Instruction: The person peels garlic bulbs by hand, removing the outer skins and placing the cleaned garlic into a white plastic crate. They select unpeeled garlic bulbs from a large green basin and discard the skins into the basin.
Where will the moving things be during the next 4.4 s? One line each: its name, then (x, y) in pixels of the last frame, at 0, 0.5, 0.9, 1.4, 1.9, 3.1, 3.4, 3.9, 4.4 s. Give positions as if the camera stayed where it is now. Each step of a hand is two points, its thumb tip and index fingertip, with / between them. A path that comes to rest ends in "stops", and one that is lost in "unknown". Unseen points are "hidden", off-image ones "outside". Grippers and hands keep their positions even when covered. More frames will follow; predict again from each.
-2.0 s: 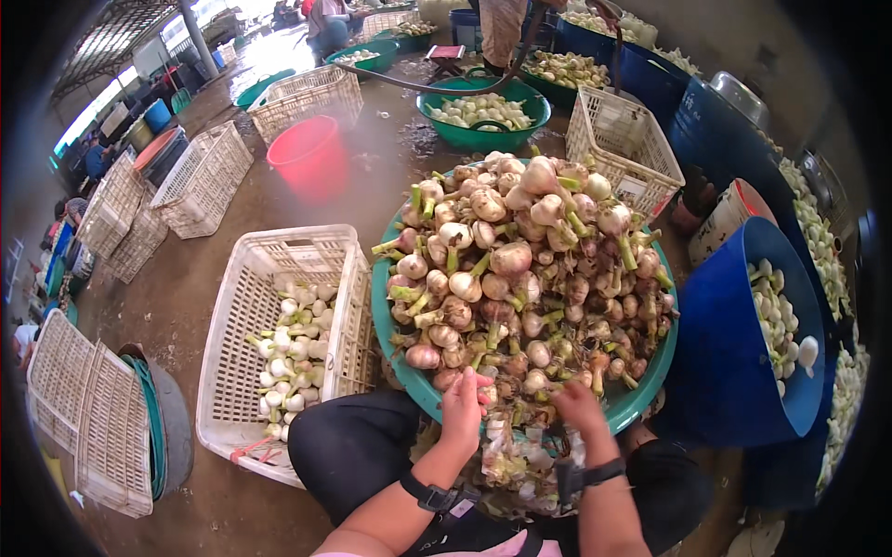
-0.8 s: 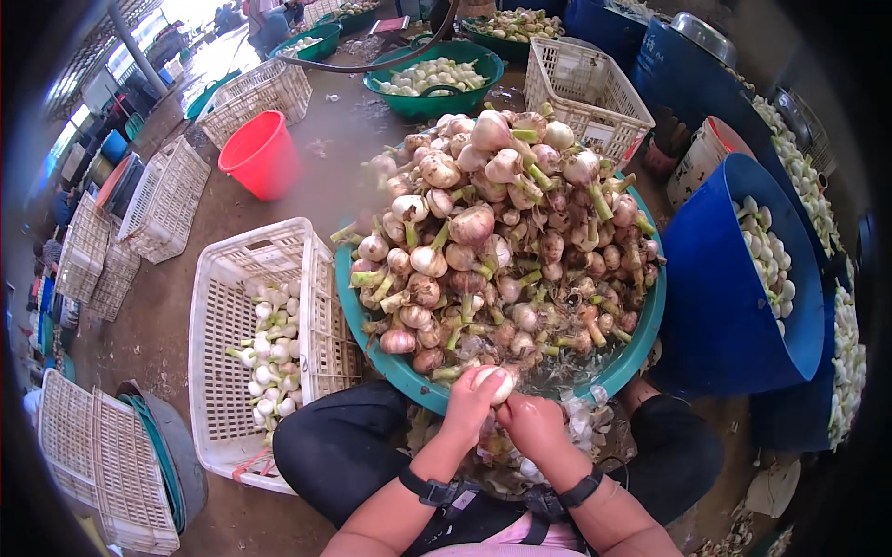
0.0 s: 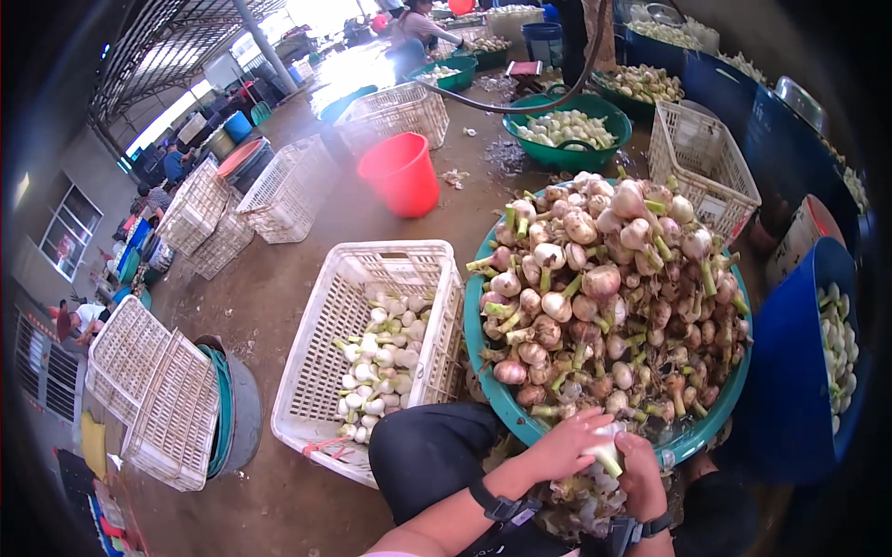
garlic bulb: (602, 444) (560, 400) (530, 402) (553, 422) hidden hidden hidden hidden hidden
garlic bulb: hidden hidden hidden hidden hidden (598, 438) (560, 395) (589, 437) hidden
left hand: (591, 453)/(614, 429) (541, 386)/(553, 392) (512, 377)/(524, 378) (546, 393)/(556, 406) (576, 398)/(583, 405) (589, 445)/(605, 422) (542, 388)/(554, 389) (561, 398)/(568, 404) (578, 403)/(576, 400)
right hand: (620, 427)/(607, 431) (671, 447)/(663, 430) (582, 454)/(590, 450) (645, 408)/(608, 413) (640, 404)/(642, 407) (612, 422)/(601, 428) (660, 433)/(642, 422) (616, 414)/(599, 407) (600, 411)/(608, 407)

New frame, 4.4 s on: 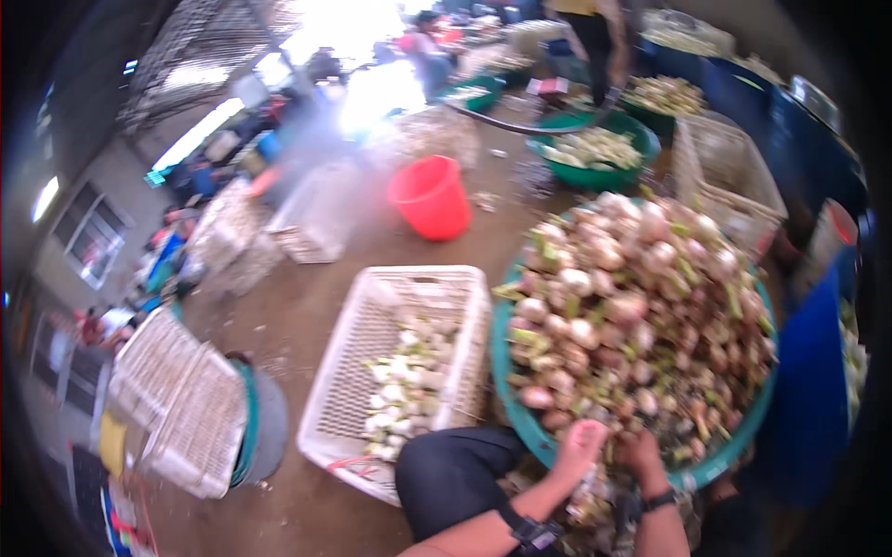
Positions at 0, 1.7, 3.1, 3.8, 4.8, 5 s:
garlic bulb: hidden hidden (593, 448) (606, 469) (604, 449) (593, 454)
left hand: (595, 427)/(593, 423) (549, 402)/(562, 409) (604, 433)/(604, 438) (605, 477)/(623, 450) (598, 436)/(606, 435) (599, 436)/(603, 436)
right hand: (617, 433)/(625, 429) (686, 456)/(680, 444) (597, 467)/(599, 473) (628, 452)/(617, 457) (599, 467)/(619, 442) (604, 470)/(606, 468)

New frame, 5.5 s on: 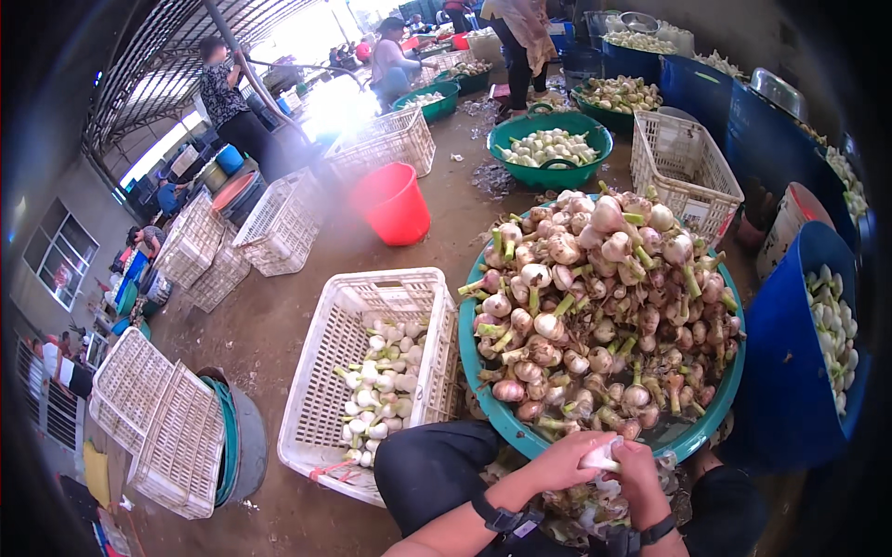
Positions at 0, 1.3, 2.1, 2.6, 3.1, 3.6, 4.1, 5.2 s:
garlic bulb: (599, 454) (850, 339) hidden hidden hidden hidden hidden hidden
garlic bulb: hidden hidden (575, 446) (591, 454) (603, 452) (558, 435) (610, 456) hidden
left hand: (597, 459)/(610, 433) (582, 417)/(587, 424) (587, 437)/(582, 437) (593, 458)/(594, 436) (581, 425)/(590, 428) (552, 417)/(564, 417) (557, 411)/(558, 404) (584, 431)/(587, 431)
right hand: (614, 443)/(605, 445) (640, 415)/(642, 407) (591, 461)/(593, 464) (608, 441)/(599, 448) (639, 467)/(622, 468) (613, 482)/(630, 484) (660, 421)/(622, 419) (594, 451)/(591, 455)

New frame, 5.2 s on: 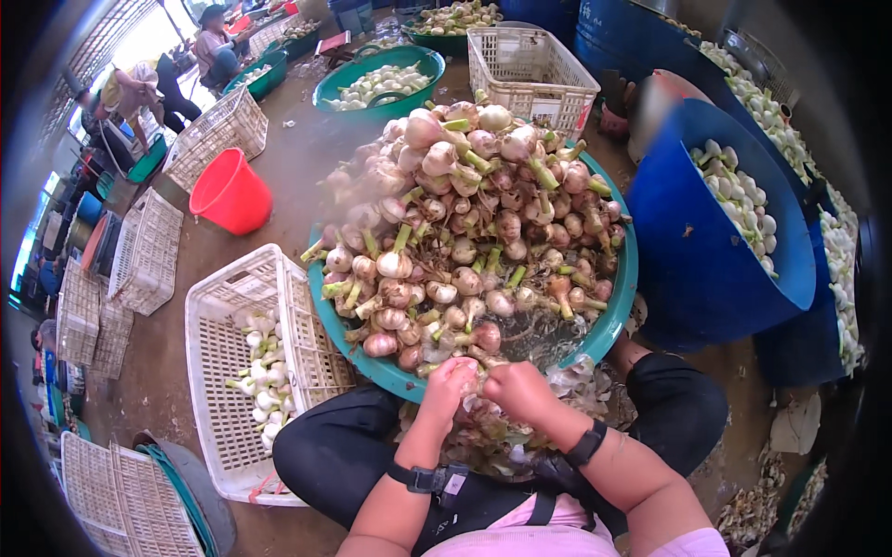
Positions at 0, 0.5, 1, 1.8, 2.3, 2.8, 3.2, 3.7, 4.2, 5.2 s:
garlic bulb: (467, 376) (500, 379) (495, 376) (468, 383) (637, 287) hidden hidden hidden hidden hidden
garlic bulb: hidden hidden hidden hidden hidden (468, 365) (458, 378) (489, 380) (448, 355) hidden
left hand: (473, 363)/(478, 360) (502, 390)/(502, 358) (469, 362)/(480, 361) (438, 359)/(457, 360) (405, 355)/(429, 363) (441, 355)/(459, 352) (459, 359)/(470, 364) (491, 393)/(491, 353) (432, 360)/(444, 355) (451, 349)/(450, 339)
right hand: (493, 380)/(493, 385) (507, 356)/(498, 365) (550, 402)/(538, 409) (492, 374)/(495, 390) (618, 276)/(571, 270) (469, 349)/(468, 339) (485, 395)/(489, 391) (497, 367)/(490, 376) (522, 393)/(506, 391) (478, 355)/(481, 332)

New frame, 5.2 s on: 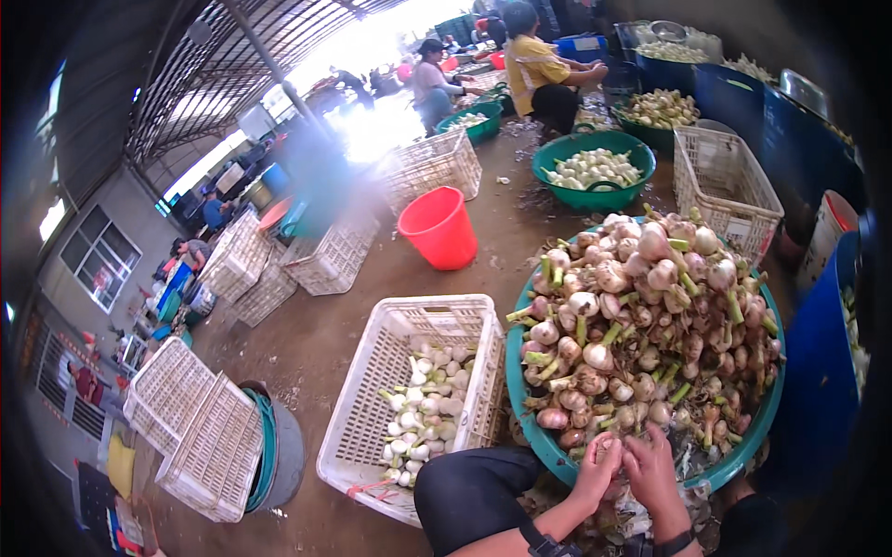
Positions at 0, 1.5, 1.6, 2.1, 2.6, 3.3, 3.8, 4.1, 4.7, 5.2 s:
garlic bulb: (620, 454) (598, 443) (586, 449) (644, 482) hidden hidden hidden hidden hidden hidden
garlic bulb: hidden hidden hidden hidden hidden (617, 462) (632, 479) (619, 449) (636, 478) hidden
garlic bulb: hidden hidden hidden hidden hidden (688, 427) (688, 427) (688, 427) (688, 427) (655, 447)
left hand: (613, 440)/(612, 431) (583, 431)/(596, 434) (579, 430)/(592, 434) (594, 447)/(593, 425) (615, 467)/(619, 448) (622, 448)/(626, 447) (628, 486)/(645, 459) (608, 441)/(613, 439) (612, 444)/(613, 445) (603, 434)/(607, 437)
right hand: (634, 452)/(645, 433) (705, 500)/(695, 498) (723, 494)/(714, 491) (661, 459)/(649, 455) (693, 420)/(703, 415) (629, 469)/(624, 480) (652, 460)/(642, 465) (651, 485)/(642, 482) (665, 451)/(648, 452) (650, 452)/(657, 449)

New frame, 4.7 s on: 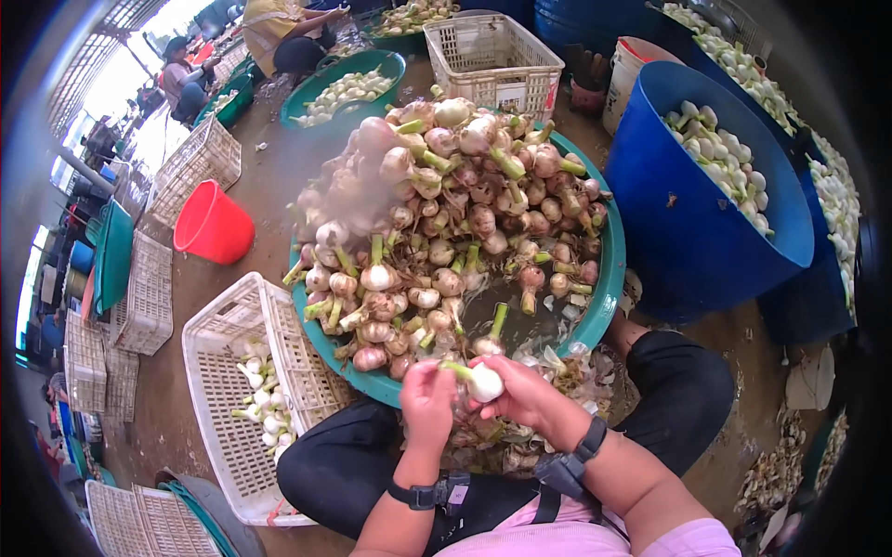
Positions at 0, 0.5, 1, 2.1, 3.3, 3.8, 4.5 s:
garlic bulb: (484, 383) (746, 136) hidden hidden hidden hidden hidden
garlic bulb: (486, 348) (471, 364) (457, 377) (457, 364) (777, 147) hidden hidden
reddish garlic bulb: hidden hidden (526, 299) (526, 299) (550, 315) (462, 377) (463, 383)
left hand: (428, 364)/(431, 364) (421, 355)/(432, 353) (444, 357)/(456, 355) (444, 361)/(438, 358) (428, 356)/(449, 356) (449, 354)/(464, 353) (451, 376)/(467, 356)
right hand: (497, 344)/(482, 351) (497, 342)/(504, 334) (473, 390)/(485, 390) (522, 402)/(519, 377) (563, 294)/(562, 280) (480, 390)/(492, 392) (479, 393)/(487, 395)

